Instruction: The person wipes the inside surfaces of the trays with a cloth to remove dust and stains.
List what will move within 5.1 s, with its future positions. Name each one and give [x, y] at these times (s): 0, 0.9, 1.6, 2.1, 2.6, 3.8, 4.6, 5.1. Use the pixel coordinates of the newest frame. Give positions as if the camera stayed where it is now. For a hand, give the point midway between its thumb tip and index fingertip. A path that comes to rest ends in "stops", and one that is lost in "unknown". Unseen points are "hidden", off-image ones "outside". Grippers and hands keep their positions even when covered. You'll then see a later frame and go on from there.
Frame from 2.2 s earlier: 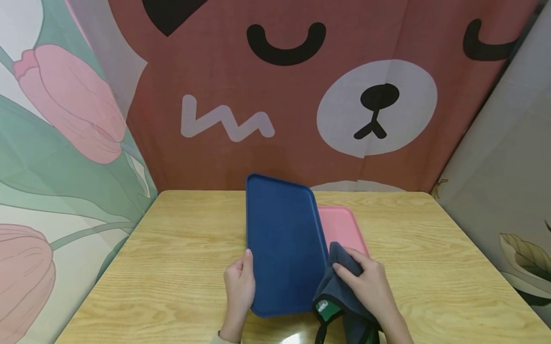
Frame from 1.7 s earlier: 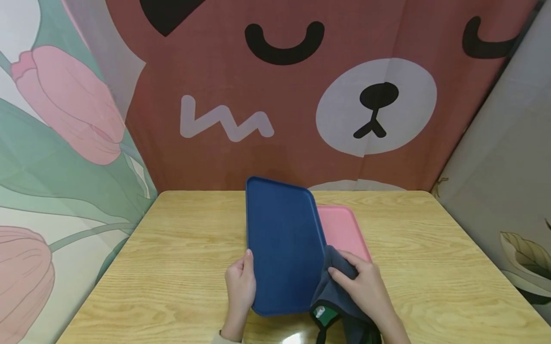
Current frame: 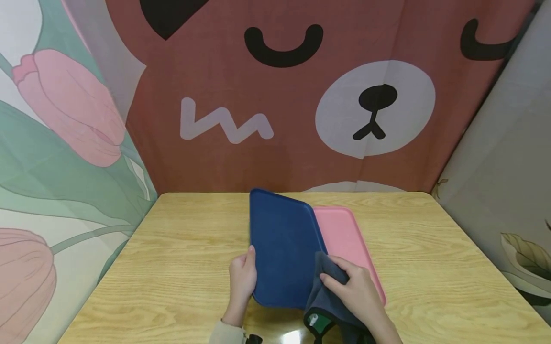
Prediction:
dark blue tray: [288, 248] [289, 249] [292, 249] [294, 249] [296, 247] [301, 247] [305, 247] [307, 247]
left hand: [252, 258] [254, 255] [257, 255] [259, 255] [262, 254] [266, 254] [269, 254] [271, 253]

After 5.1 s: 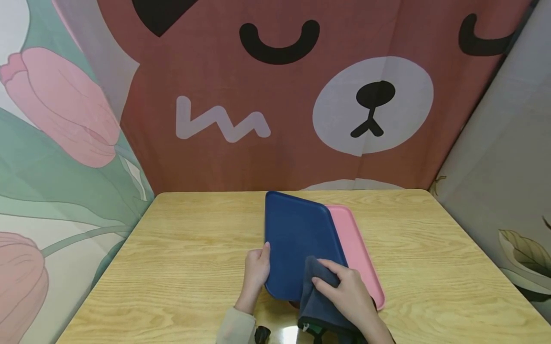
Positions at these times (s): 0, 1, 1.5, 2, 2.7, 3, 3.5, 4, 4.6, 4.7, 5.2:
dark blue tray: [305, 247] [309, 247] [311, 246] [313, 246] [317, 246] [319, 246] [321, 246] [325, 247] stops
left hand: [269, 254] [273, 253] [274, 253] [276, 252] [278, 253] [279, 253] [281, 253] [285, 255] [288, 255] [288, 256] [289, 262]

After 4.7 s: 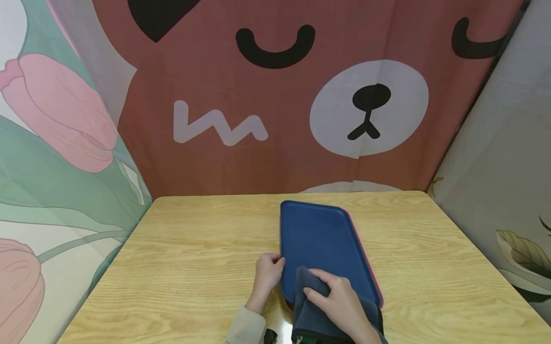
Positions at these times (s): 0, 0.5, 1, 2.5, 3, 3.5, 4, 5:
dark gray cleaning cloth: [323, 308] [322, 308] [320, 309] [313, 309] [304, 306] [287, 302] [267, 296] [242, 283]
left hand: [287, 259] [288, 265] [286, 268] [282, 266] [266, 258] [241, 251] [225, 247] [218, 245]

